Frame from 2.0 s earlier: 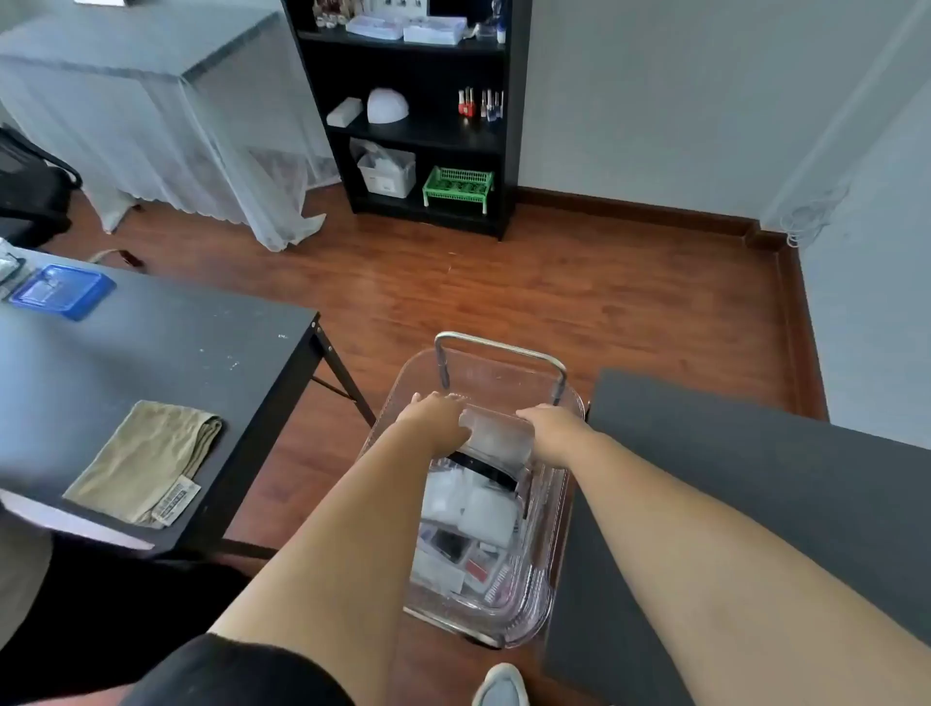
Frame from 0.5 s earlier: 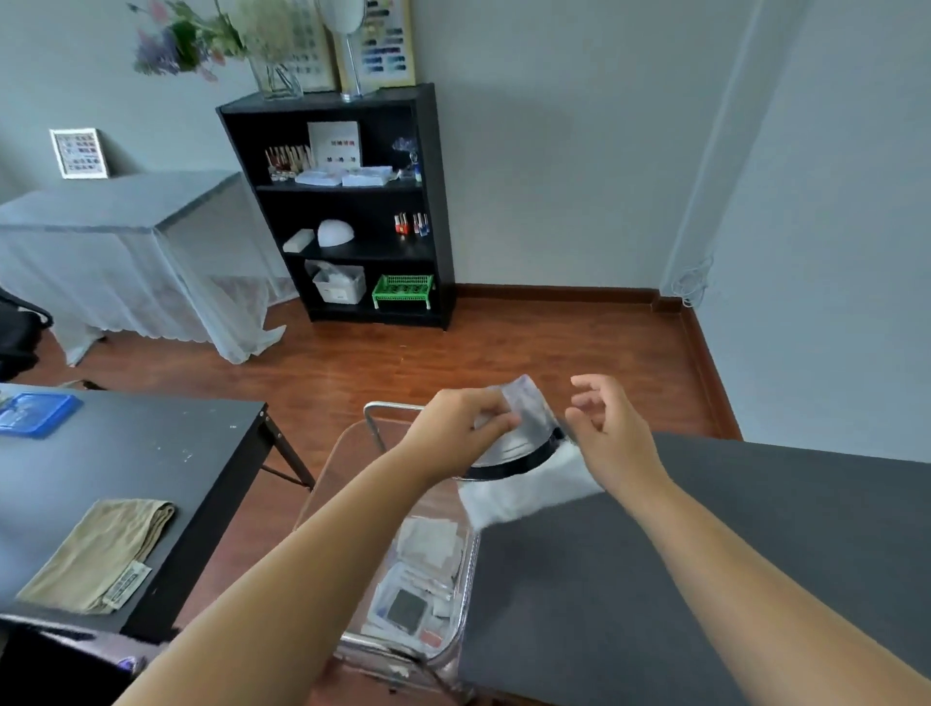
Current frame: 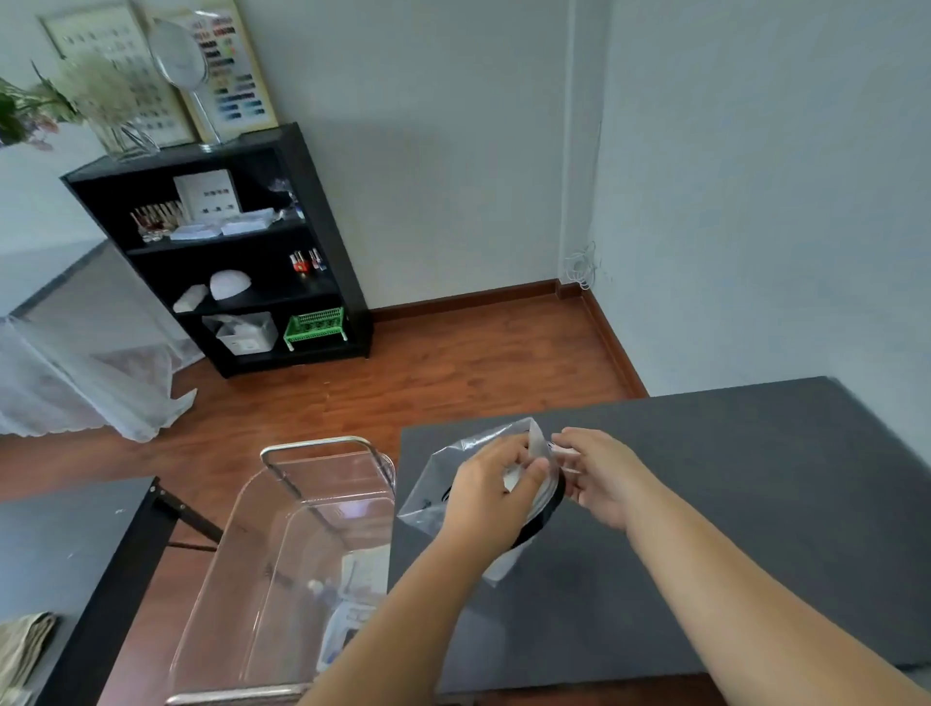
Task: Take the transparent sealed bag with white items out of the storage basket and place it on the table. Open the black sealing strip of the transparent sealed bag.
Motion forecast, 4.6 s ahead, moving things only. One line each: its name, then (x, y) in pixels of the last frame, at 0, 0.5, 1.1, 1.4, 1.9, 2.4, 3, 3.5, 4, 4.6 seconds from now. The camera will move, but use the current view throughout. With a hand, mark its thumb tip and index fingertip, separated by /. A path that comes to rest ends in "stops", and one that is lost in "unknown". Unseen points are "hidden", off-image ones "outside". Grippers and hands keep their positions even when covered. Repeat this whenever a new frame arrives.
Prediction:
transparent zip bag with black sealing strip and white pads: (473, 495) (560, 552) (599, 521) (629, 523) (632, 532) (627, 547) (630, 554) (619, 558) (605, 533) (609, 538)
left hand: (540, 461)/(530, 482) (546, 445)/(567, 459) (575, 458)/(572, 457) (605, 479)/(606, 464) (600, 481)/(595, 483) (557, 479)/(566, 474) (570, 500)/(577, 492) (565, 487)/(580, 473) (548, 470)/(559, 464) (558, 460)/(574, 451)
right hand: (550, 444)/(553, 442) (581, 482)/(567, 435) (623, 507)/(626, 495) (618, 474)/(634, 472) (637, 473)/(652, 474) (622, 495)/(648, 489) (621, 489)/(637, 491) (624, 491)/(627, 489) (622, 499)/(623, 492) (633, 491)/(651, 491)

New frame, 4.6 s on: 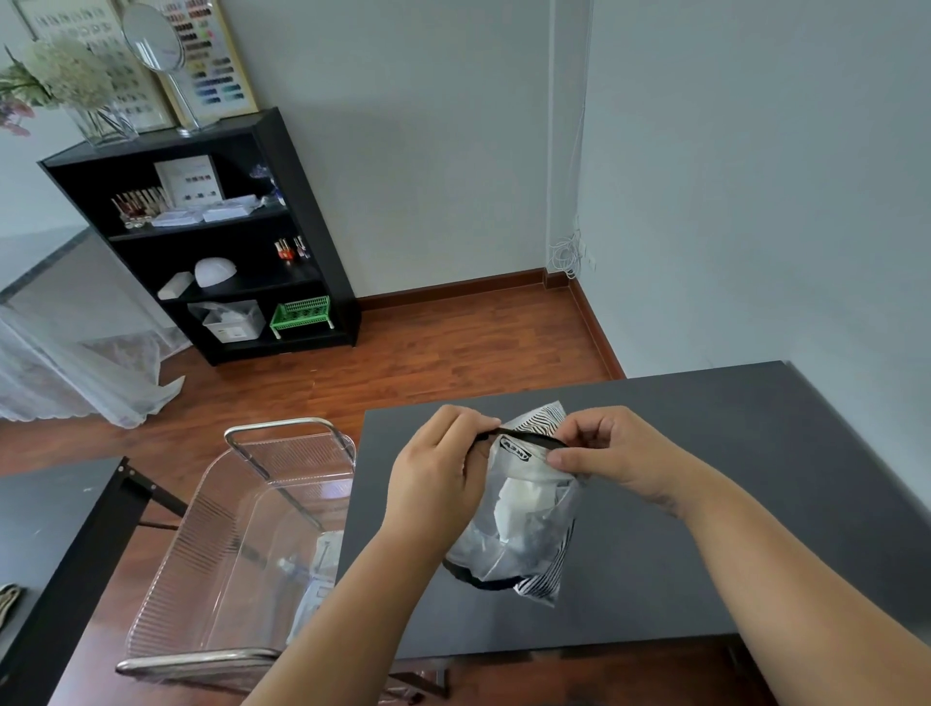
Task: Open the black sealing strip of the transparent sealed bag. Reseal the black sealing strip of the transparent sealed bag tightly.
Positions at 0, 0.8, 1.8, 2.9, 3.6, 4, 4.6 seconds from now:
transparent zip bag with black sealing strip and white pads: (519, 507) (546, 501) (545, 539) (555, 499) (504, 496) (492, 490) (534, 473)
left hand: (476, 433)/(490, 424) (505, 444)/(510, 440) (517, 458)/(523, 450) (552, 476)/(557, 451) (456, 417)/(462, 427) (454, 422)/(456, 427) (463, 492)/(459, 466)
right hand: (542, 461)/(557, 461) (544, 430)/(567, 436) (538, 470)/(532, 458) (551, 434)/(550, 439) (567, 485)/(571, 485) (534, 469)/(532, 429) (571, 374)/(563, 375)

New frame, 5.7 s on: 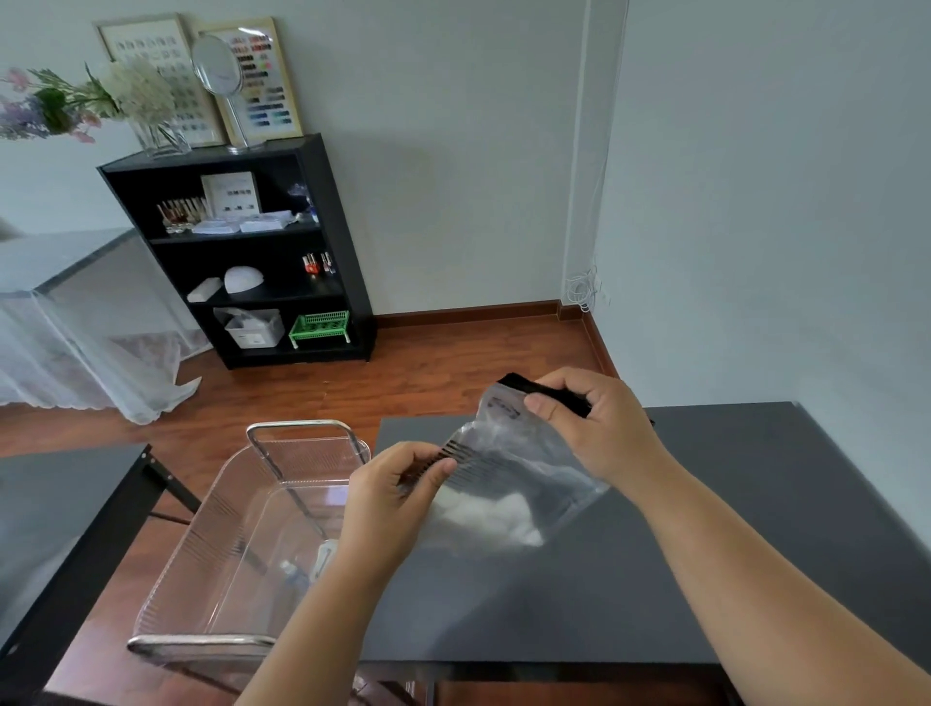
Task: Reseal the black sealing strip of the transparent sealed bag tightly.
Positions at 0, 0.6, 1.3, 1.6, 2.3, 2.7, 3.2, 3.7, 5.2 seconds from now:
transparent zip bag with black sealing strip and white pads: (509, 473) (507, 485) (515, 476) (522, 477) (554, 476) (559, 460) (577, 469) (557, 462) (519, 492)
left hand: (453, 462)/(449, 460) (477, 427)/(474, 413) (478, 406)/(484, 411) (489, 412)/(487, 419) (506, 431)/(494, 432) (503, 418)/(486, 424) (548, 433)/(541, 429) (549, 423)/(532, 429) (494, 435)/(478, 433)
right hand: (525, 398)/(522, 401) (500, 413)/(496, 410) (522, 428)/(530, 429) (530, 433)/(541, 431) (610, 425)/(615, 423) (646, 399)/(632, 404) (608, 398)/(608, 401) (602, 393)/(595, 388) (555, 423)/(559, 425)

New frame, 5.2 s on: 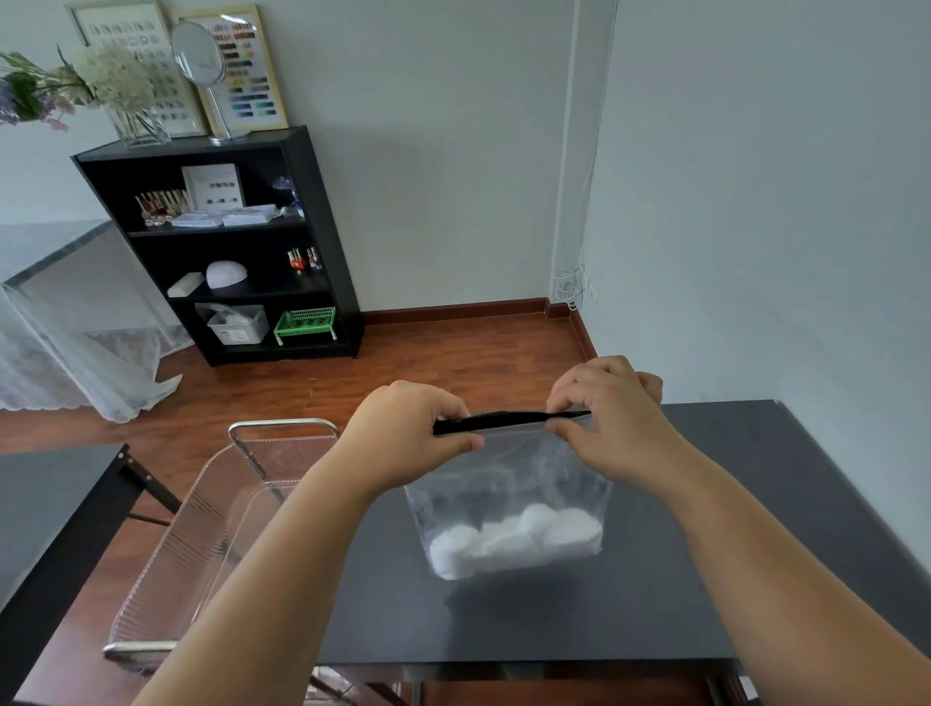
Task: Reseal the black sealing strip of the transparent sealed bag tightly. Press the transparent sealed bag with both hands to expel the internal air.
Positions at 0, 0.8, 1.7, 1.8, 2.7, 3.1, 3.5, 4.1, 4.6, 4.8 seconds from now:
transparent zip bag with black sealing strip and white pads: (509, 492) (510, 500) (500, 509) (509, 504) (479, 489) (506, 516) (508, 532) stops
left hand: (484, 434)/(467, 433) (473, 434)/(461, 436) (486, 442)/(483, 439) (489, 440)/(486, 437) (424, 441)/(414, 444) (413, 424)/(426, 451) (464, 501)/(439, 471) (495, 545)/(487, 503) stops
right hand: (545, 423)/(549, 424) (526, 431)/(543, 439) (486, 437)/(496, 438) (489, 436)/(499, 432) (576, 473)/(592, 482) (608, 420)/(603, 434) (552, 484)/(569, 458) (513, 537)/(519, 494) stops

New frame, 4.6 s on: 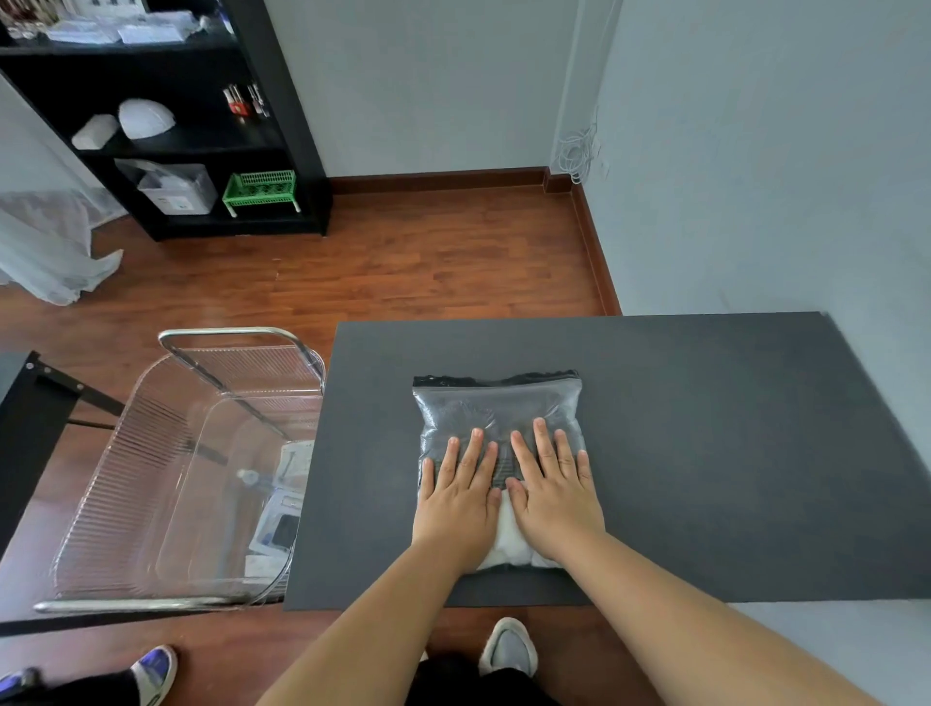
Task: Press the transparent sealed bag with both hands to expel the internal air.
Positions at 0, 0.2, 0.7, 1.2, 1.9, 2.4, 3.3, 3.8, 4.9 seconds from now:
left hand: (493, 482)/(487, 436) (492, 482)/(487, 437) (494, 481)/(488, 437) (493, 480)/(488, 437) (496, 478)/(491, 437) (495, 436)/(487, 397) (489, 424)/(487, 391) stops
right hand: (514, 474)/(521, 428) (513, 474)/(521, 428) (514, 472)/(518, 428) (514, 470)/(516, 428) (513, 468)/(514, 430) (508, 436)/(521, 393) (513, 423)/(515, 389) stops

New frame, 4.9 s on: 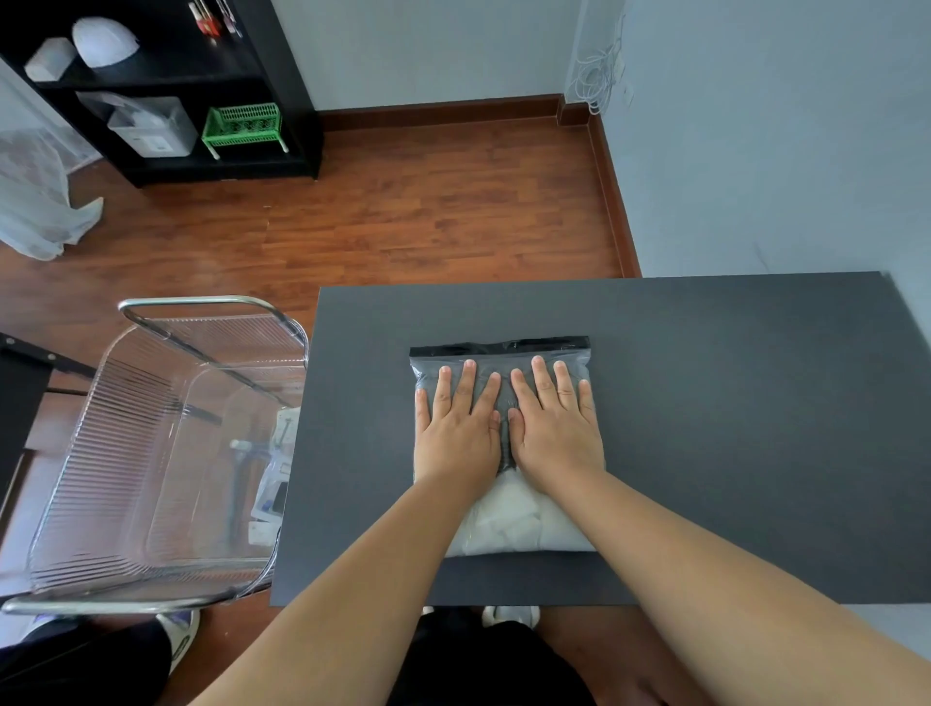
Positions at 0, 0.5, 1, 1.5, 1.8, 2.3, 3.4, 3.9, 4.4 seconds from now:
left hand: (490, 410)/(487, 370) (490, 411)/(489, 370) (498, 405)/(494, 369) (464, 372)/(474, 354) (489, 356)/(497, 339) (488, 356)/(502, 347) (485, 361)/(497, 352) (487, 426)/(486, 385) (492, 440)/(492, 395)
right hand: (515, 406)/(520, 366) (516, 409)/(522, 368) (534, 363)/(526, 346) (526, 348)/(521, 339) (523, 349)/(526, 349) (527, 352)/(524, 354) (528, 365)/(526, 364) (509, 421)/(513, 381) (507, 437)/(511, 394)

